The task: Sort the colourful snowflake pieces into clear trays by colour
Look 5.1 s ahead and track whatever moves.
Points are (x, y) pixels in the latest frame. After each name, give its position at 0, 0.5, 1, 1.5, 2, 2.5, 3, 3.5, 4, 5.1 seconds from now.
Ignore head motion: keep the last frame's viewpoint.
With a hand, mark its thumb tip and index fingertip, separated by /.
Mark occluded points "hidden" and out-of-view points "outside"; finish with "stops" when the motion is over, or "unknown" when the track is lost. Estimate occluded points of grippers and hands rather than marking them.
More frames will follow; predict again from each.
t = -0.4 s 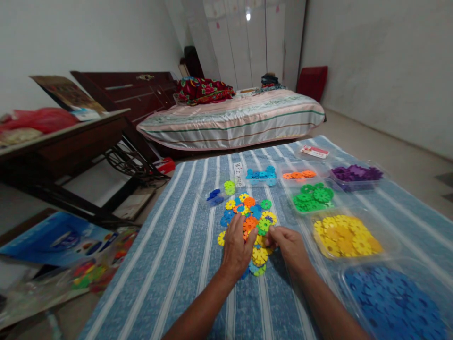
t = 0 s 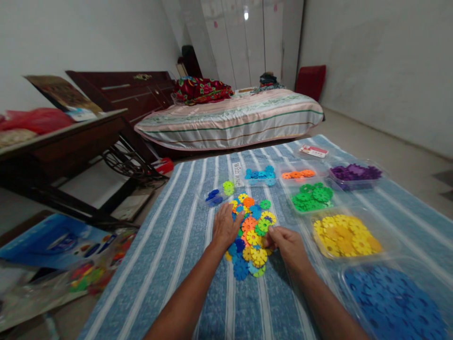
left hand: (242, 213)/(236, 206) (237, 219)/(232, 211) (244, 240)/(234, 226) (242, 235)/(237, 223) (244, 236)/(239, 224) (244, 235)/(240, 224) (242, 229)/(237, 221) (244, 227)/(240, 221) (244, 227)/(242, 220) (242, 225)/(242, 220)

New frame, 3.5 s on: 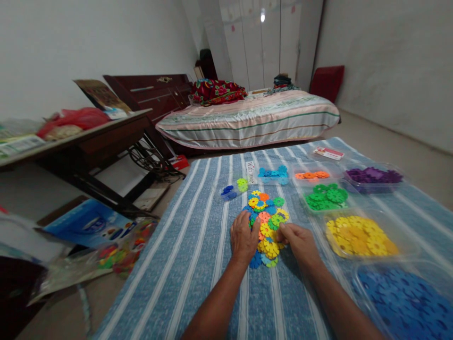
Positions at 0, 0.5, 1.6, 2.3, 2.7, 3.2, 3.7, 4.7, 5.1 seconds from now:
right hand: (280, 223)/(280, 241) (280, 224)/(280, 242) (279, 224)/(280, 240) (280, 225)/(281, 239) (282, 225)/(285, 242) (279, 234)/(281, 235) (278, 235)/(277, 233) (282, 234)/(278, 234) (289, 231)/(284, 232)

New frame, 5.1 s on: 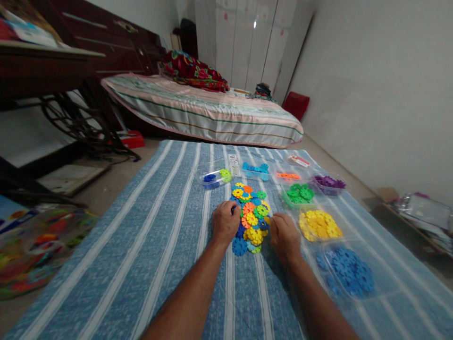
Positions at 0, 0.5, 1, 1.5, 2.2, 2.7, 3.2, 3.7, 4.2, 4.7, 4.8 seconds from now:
yellow snowflake piece: (270, 222) (321, 218) hidden hidden hidden hidden hidden hidden hidden hidden hidden
yellow snowflake piece: (256, 237) (256, 237) (254, 236) (257, 234) (312, 219) hidden hidden hidden hidden hidden hidden
yellow snowflake piece: (249, 234) (249, 234) (249, 234) (249, 234) (249, 234) (250, 234) (253, 230) (312, 221) hidden hidden hidden
right hand: (274, 220)/(268, 222) (311, 208)/(306, 212) (252, 237)/(252, 233) (262, 232)/(258, 240) (305, 214)/(302, 211) (250, 237)/(246, 227) (250, 236)/(246, 237) (301, 215)/(299, 213) (260, 248)/(262, 245) (261, 244)/(259, 244) (260, 243)/(260, 246)

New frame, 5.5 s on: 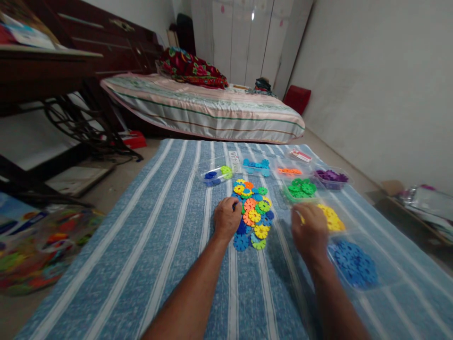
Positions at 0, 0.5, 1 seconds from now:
right hand: (295, 211)/(290, 209) (258, 235)/(259, 236) (267, 224)/(263, 230)

